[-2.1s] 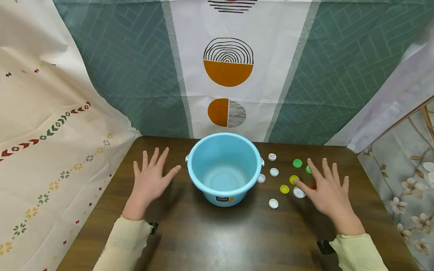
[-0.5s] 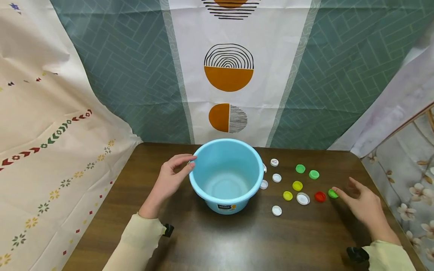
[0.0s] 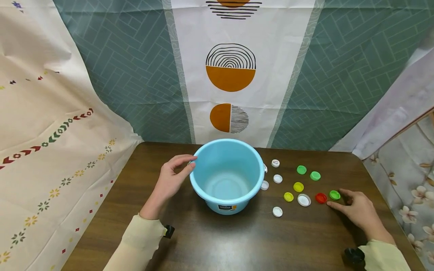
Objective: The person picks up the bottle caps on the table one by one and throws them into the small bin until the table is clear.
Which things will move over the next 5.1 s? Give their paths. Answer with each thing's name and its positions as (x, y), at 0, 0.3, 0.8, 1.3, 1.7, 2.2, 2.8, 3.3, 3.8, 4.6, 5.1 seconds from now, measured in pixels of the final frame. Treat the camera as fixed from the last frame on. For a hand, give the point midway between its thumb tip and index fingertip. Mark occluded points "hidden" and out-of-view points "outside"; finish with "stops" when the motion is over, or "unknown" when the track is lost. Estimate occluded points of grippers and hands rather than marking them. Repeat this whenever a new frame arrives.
lime green bottle cap: (334, 195) (334, 195) (335, 195) (334, 183) (326, 169) (299, 151) (260, 149) (240, 149) (228, 152) (221, 155) (241, 193)
right hand: (332, 196) (330, 196) (331, 195) (332, 184) (324, 170) (295, 152) (257, 150) (236, 151) (224, 154) (217, 156) (226, 148)

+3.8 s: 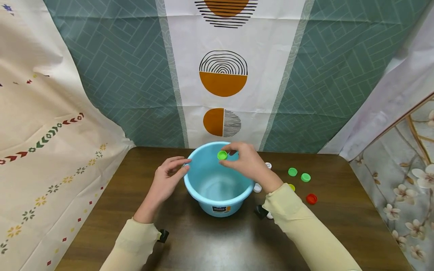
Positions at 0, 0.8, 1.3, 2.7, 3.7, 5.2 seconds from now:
lime green bottle cap: (222, 155) (215, 157) (236, 195) stops
right hand: (218, 157) (211, 159) (219, 151) (318, 178) (311, 197) (313, 193)

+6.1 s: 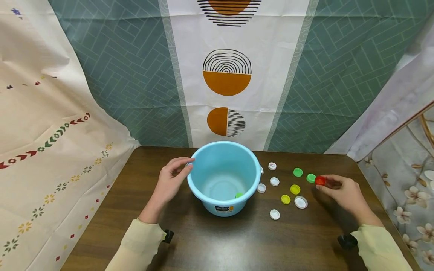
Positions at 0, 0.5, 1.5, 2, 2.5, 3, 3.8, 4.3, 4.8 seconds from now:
red bottle cap: (320, 181) (315, 171) (294, 156) (282, 149) (263, 145) (244, 146) (226, 153) (220, 156) (219, 157)
right hand: (319, 183) (312, 173) (291, 159) (278, 151) (261, 146) (241, 149) (223, 156) (216, 158) (215, 159)

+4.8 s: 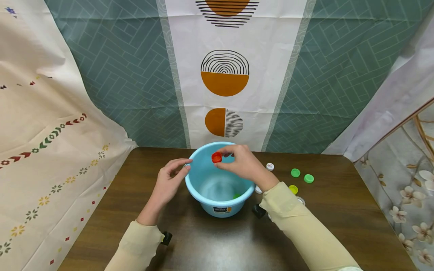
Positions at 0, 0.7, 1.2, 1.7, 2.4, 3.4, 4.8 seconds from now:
red bottle cap: (217, 157) (218, 200) stops
light green bottle cap: (309, 178) (309, 178) (309, 178) (309, 178) (309, 178) (309, 178) (314, 170)
right hand: (213, 160) (218, 157) (241, 145) (282, 142) (316, 161) (307, 177) (312, 170)

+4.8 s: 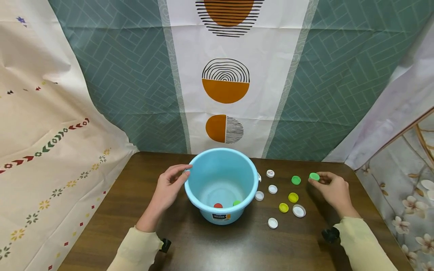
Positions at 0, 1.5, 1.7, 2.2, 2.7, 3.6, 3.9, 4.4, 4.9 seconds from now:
light green bottle cap: (314, 177) (270, 151) (263, 150) (243, 153) (226, 156) (216, 163) (204, 202) stops
right hand: (313, 177) (269, 151) (261, 151) (241, 153) (223, 158) (213, 164) (214, 163) (235, 151) (286, 156)

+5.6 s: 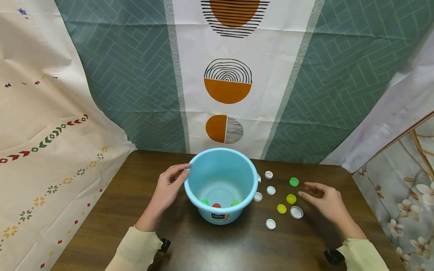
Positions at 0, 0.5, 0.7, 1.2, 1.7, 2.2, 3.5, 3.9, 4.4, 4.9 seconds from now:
large white bottle cap: (296, 212) (296, 212) (297, 212) (299, 211) (298, 211) (302, 205) (289, 166) (276, 162) (256, 159) (234, 162)
right hand: (300, 189) (297, 204) (295, 207) (294, 210) (295, 212) (299, 206) (286, 169) (274, 163) (254, 159) (232, 163)

